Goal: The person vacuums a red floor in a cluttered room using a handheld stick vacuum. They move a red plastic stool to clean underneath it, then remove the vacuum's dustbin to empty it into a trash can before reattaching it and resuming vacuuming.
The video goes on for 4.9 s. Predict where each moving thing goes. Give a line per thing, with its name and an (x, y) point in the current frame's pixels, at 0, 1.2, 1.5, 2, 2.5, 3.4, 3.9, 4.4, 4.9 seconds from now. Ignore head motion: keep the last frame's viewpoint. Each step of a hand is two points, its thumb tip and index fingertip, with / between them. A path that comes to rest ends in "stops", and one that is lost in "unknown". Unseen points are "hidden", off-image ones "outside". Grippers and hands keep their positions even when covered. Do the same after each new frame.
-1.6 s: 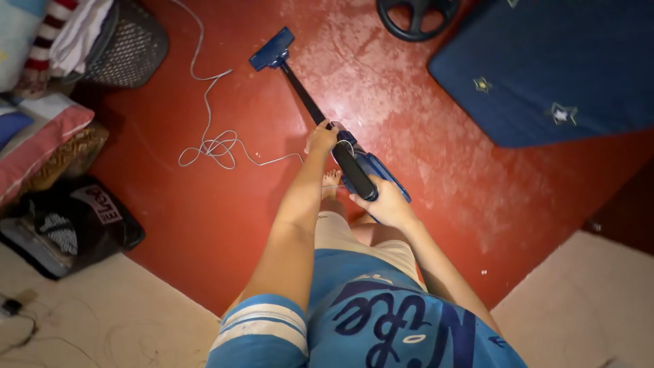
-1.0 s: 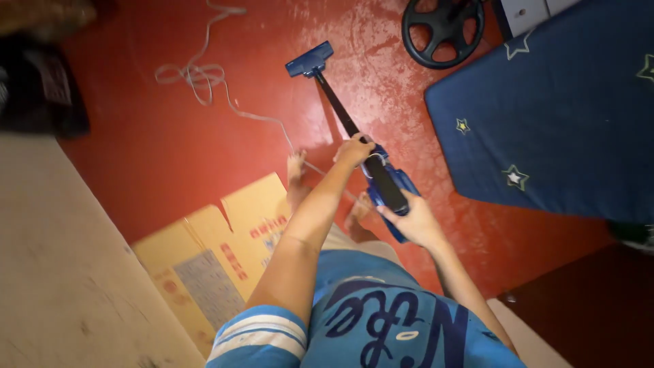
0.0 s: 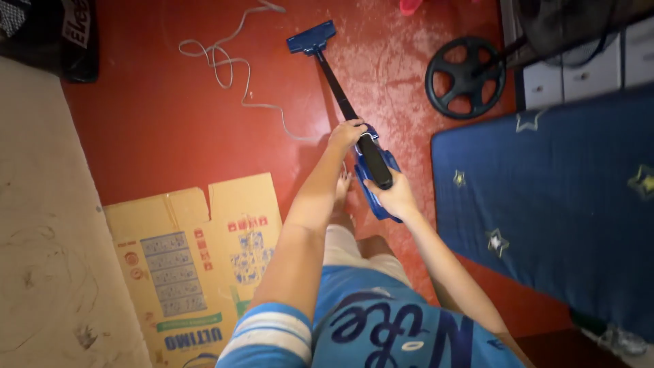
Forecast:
blue stick vacuum cleaner: (367, 145) (514, 201) (440, 155) (379, 113) (400, 185) (317, 305) (253, 347) (203, 324) (138, 305)
left hand: (365, 128)/(362, 123) (507, 196)/(497, 179) (441, 193)/(436, 176) (361, 190)/(349, 183) (369, 198)/(350, 190) (328, 297)/(317, 293) (276, 327)/(252, 343) (221, 304)/(200, 324) (187, 284)/(167, 299)
right hand: (366, 183)/(371, 173) (559, 241)/(568, 239) (470, 186)/(478, 184) (405, 134)/(413, 138) (454, 214)/(464, 216) (357, 310)/(356, 304) (280, 334)/(282, 331) (215, 303)/(211, 303) (117, 272)/(112, 281)

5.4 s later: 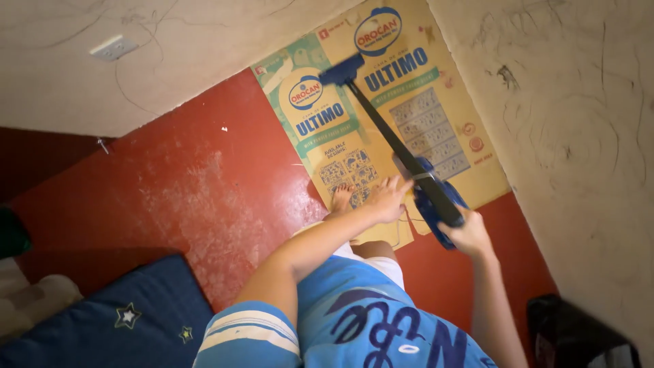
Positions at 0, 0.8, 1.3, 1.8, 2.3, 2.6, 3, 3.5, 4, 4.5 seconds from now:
blue stick vacuum cleaner: (422, 178) (432, 195) (480, 296) (400, 315) (303, 304) (311, 329) (300, 315) (251, 246) (214, 219) (204, 262)
left hand: (402, 209)/(409, 183) (427, 220)/(431, 185) (471, 299)/(481, 279) (396, 314)/(401, 297) (315, 322)/(301, 299) (315, 329)/(302, 307) outside outside (246, 293)/(245, 288) (210, 282)/(207, 270)
right hand: (441, 227)/(444, 211) (449, 237)/(452, 241) (529, 360)/(523, 350) outside/(434, 357) (324, 342)/(328, 348) outside outside/(351, 365) (283, 274)/(287, 276) (241, 252)/(244, 254) (228, 306)/(229, 311)

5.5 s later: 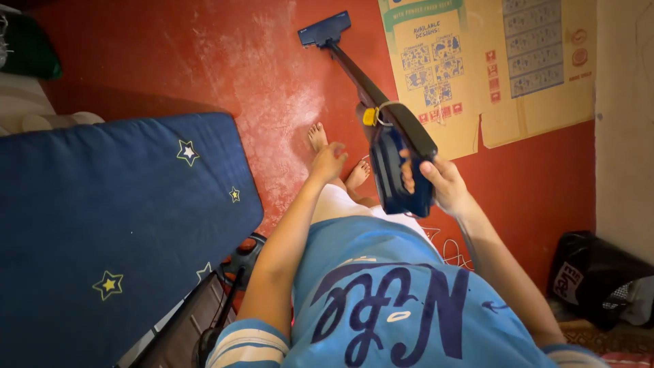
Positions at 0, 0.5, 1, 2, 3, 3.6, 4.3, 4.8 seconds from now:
blue stick vacuum cleaner: (386, 109) (400, 95) (433, 70) (441, 54) (476, 57) (450, 76) (406, 63) (412, 71)
translucent gray cylindrical dustbin: (364, 116) (373, 111) (403, 92) (411, 76) (432, 71) (411, 89) (376, 76) (378, 84)
left hand: (344, 155)/(341, 147) (325, 160)/(323, 152) (325, 158)/(322, 151) (314, 152)/(312, 146) (321, 149)/(319, 143) (345, 137)/(342, 131) (382, 107)/(390, 117) (385, 90)/(399, 109)
right hand: (426, 163)/(407, 155) (441, 145)/(434, 122) (504, 80)/(508, 85) (542, 52)/(539, 64) (604, 60)/(585, 73) (549, 101)/(528, 114) (488, 95)/(454, 94) (495, 90)/(459, 96)

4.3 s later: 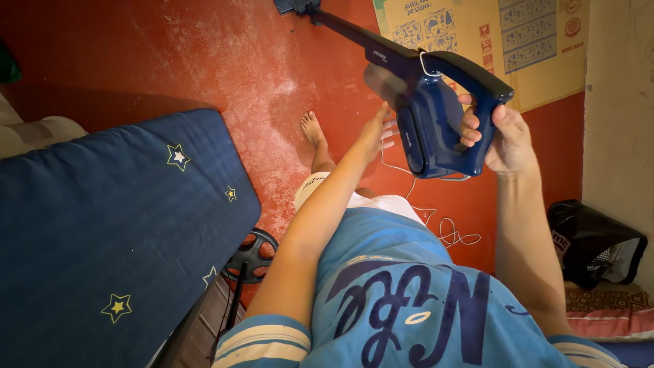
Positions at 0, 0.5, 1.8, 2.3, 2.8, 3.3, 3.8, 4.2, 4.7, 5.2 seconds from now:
blue stick vacuum cleaner: (417, 70) (416, 68) (412, 76) (398, 75) (370, 67) (424, 62) (446, 91) (452, 114) (449, 141) (436, 147)
translucent gray cylindrical dustbin: (384, 84) (381, 83) (377, 89) (368, 88) (347, 81) (384, 78) (402, 97) (408, 115) (414, 128) (400, 140)
left hand: (384, 104)/(390, 112) (385, 85)/(398, 101) (389, 84)/(408, 98) (334, 131)/(335, 133) (307, 149)/(304, 148) (313, 157)/(309, 155) (312, 165)/(309, 162) (328, 159)/(324, 156) (388, 136)/(383, 135) (416, 137)/(392, 140)
right hand: (507, 106)/(468, 101) (515, 100)/(474, 104) (511, 114)/(468, 118) (479, 118)/(449, 111) (428, 112)/(406, 98) (511, 91)/(488, 83) (525, 121)/(512, 120) (530, 150)/(517, 149) (514, 182)/(503, 186) (489, 194)/(483, 202)

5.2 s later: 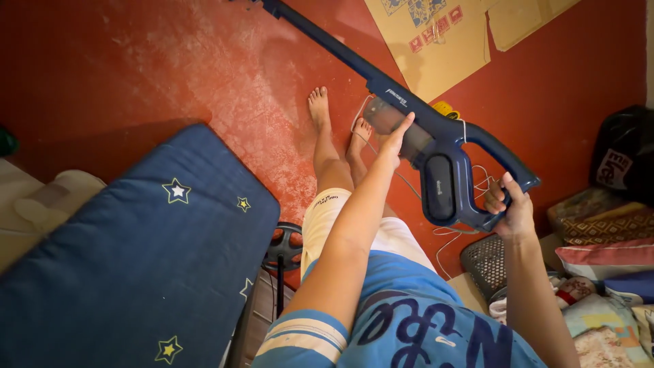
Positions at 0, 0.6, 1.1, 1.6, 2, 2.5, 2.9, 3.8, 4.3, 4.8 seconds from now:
blue stick vacuum cleaner: (437, 125) (424, 117) (411, 114) (400, 111) (397, 107) (362, 118) (343, 133) (331, 136) (302, 148) (305, 143)
translucent gray cylindrical dustbin: (393, 126) (381, 115) (369, 112) (358, 110) (355, 107) (362, 90) (363, 101) (347, 98) (301, 99) (313, 103)
left hand: (412, 117)/(388, 120) (392, 106)/(372, 110) (377, 100)/(367, 104) (366, 99)/(367, 101) (361, 96)/(365, 100) (325, 78)/(323, 89) (340, 98)/(323, 87) (334, 142)/(338, 148) (294, 153)/(320, 154) (299, 146)/(315, 156)
right hand: (511, 175)/(505, 185) (486, 170)/(488, 180) (465, 172)/(471, 176) (451, 174)/(457, 187) (450, 171)/(456, 183) (415, 207)/(420, 198) (399, 230)/(394, 221) (372, 225)/(368, 221) (338, 234)/(339, 227) (345, 233)/(339, 219)

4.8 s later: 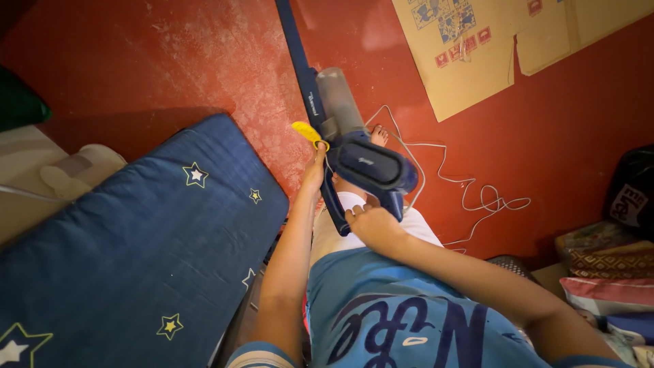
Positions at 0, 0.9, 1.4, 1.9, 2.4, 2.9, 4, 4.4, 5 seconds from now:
blue stick vacuum cleaner: (327, 141) (343, 171) (343, 171) (342, 172) (341, 159) (371, 109) (381, 83) (377, 82) (382, 78)
translucent gray cylindrical dustbin: (339, 103) (360, 138) (360, 140) (370, 139) (429, 114) (466, 123) (501, 90) (493, 68) (490, 58)
left hand: (320, 144)/(333, 155) (344, 173)/(349, 180) (345, 174)/(347, 177) (344, 175)/(346, 180) (353, 163)/(343, 159) (389, 115)/(361, 114) (400, 96)/(375, 90) (397, 97)/(367, 87) (396, 89)/(370, 80)
right hand: (356, 231)/(352, 217) (345, 126)/(358, 109) (340, 119)/(344, 115) (358, 108)/(366, 105) (458, 79)/(449, 80) (507, 102)/(484, 100) (487, 99)/(479, 87) (484, 88)/(476, 79) (497, 86)/(481, 71)

